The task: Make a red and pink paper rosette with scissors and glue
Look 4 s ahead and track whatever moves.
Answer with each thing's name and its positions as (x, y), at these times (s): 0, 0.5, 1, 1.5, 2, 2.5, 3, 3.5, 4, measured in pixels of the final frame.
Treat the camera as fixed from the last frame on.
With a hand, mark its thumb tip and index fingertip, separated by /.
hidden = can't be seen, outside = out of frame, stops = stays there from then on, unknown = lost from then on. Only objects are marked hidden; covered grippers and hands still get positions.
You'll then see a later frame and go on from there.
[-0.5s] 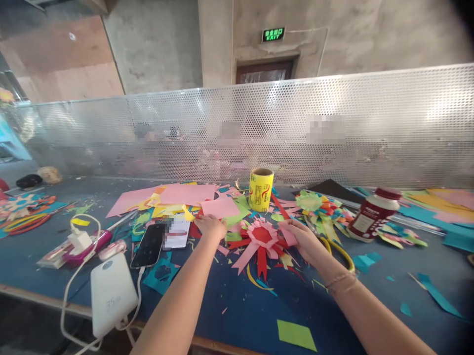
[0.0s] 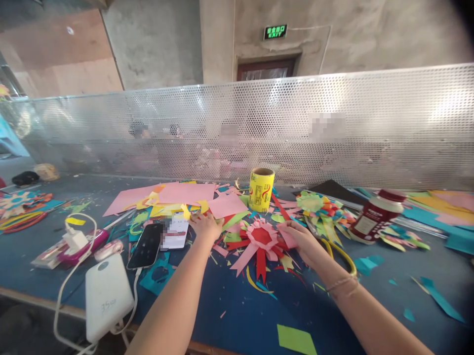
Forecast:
red and pink paper rosette: (261, 240) (261, 240) (258, 243) (258, 248) stops
small pink paper strip: (288, 236) (287, 236) (283, 237) (278, 239) (273, 237) (272, 240) (269, 239) stops
left hand: (223, 219)/(208, 214) (222, 218)/(212, 209) (250, 228)/(248, 222) (248, 231)/(245, 228) (267, 238)/(263, 231) (270, 236)/(265, 236) (266, 233)/(263, 236) (264, 234)/(262, 237) (262, 231)/(262, 234)
right hand: (277, 226)/(282, 228) (276, 227)/(282, 228) (271, 228)/(275, 231) (269, 231)/(272, 232) (270, 229)/(272, 230) (267, 231)/(268, 232) (266, 232)/(267, 232) (267, 232)/(269, 233) (267, 232)/(271, 234)

